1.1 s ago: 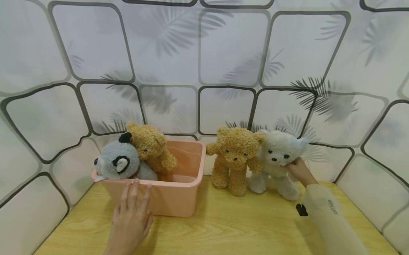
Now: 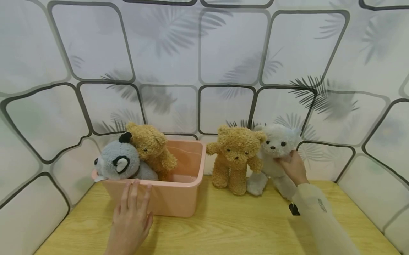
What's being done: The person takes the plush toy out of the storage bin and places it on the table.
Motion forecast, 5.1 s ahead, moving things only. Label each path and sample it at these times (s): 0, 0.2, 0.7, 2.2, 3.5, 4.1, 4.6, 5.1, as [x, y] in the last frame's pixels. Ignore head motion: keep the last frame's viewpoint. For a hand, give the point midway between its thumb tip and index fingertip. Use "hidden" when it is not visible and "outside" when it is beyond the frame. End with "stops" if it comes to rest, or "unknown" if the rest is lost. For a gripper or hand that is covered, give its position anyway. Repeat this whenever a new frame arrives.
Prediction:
right hand: [282, 154] [281, 152] [288, 155] [257, 143] [205, 147] [191, 148] [181, 150] [175, 146]

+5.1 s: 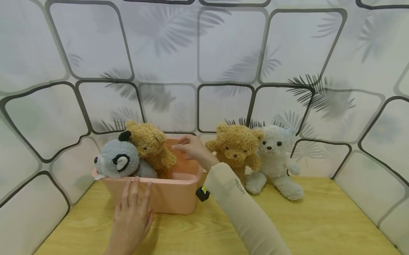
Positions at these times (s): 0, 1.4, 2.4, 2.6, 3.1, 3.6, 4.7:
brown teddy bear: [152, 148] [152, 148] [157, 149] [163, 150] [166, 153] [164, 154] [181, 137]
right hand: [175, 145] [167, 148] [167, 164] [174, 161] [176, 158] [175, 158] [188, 135]

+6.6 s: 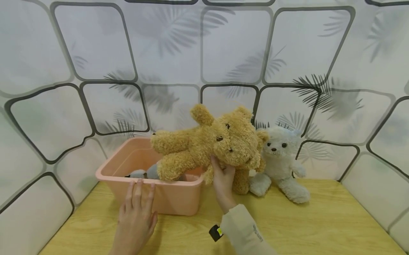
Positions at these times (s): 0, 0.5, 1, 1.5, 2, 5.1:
brown teddy bear: [210, 144] [217, 148] [230, 148] [246, 152] [262, 156] [315, 173]
right hand: [212, 158] [223, 158] [236, 171] [252, 175] [267, 179] [336, 182]

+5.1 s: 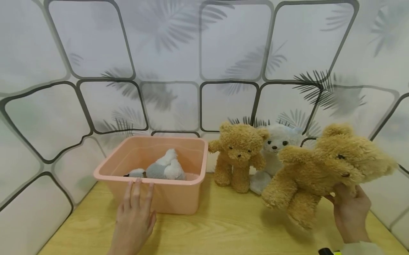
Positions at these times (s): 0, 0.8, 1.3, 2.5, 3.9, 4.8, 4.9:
brown teddy bear: [316, 172] [298, 180] [288, 175] [284, 181] stops
right hand: [337, 181] [318, 176] [305, 170] [303, 175] [321, 156] [267, 154] [261, 154]

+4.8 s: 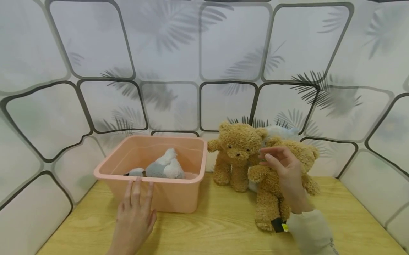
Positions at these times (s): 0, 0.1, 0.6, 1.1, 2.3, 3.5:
right hand: [265, 152] [260, 153] [232, 153] [214, 153] [176, 160] [165, 161]

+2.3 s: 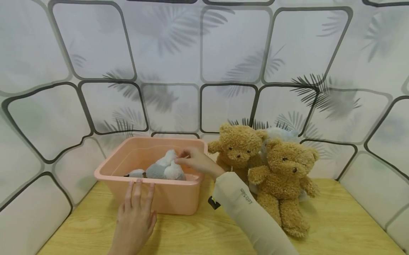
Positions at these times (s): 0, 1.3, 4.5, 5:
right hand: [176, 161] [166, 162] unknown

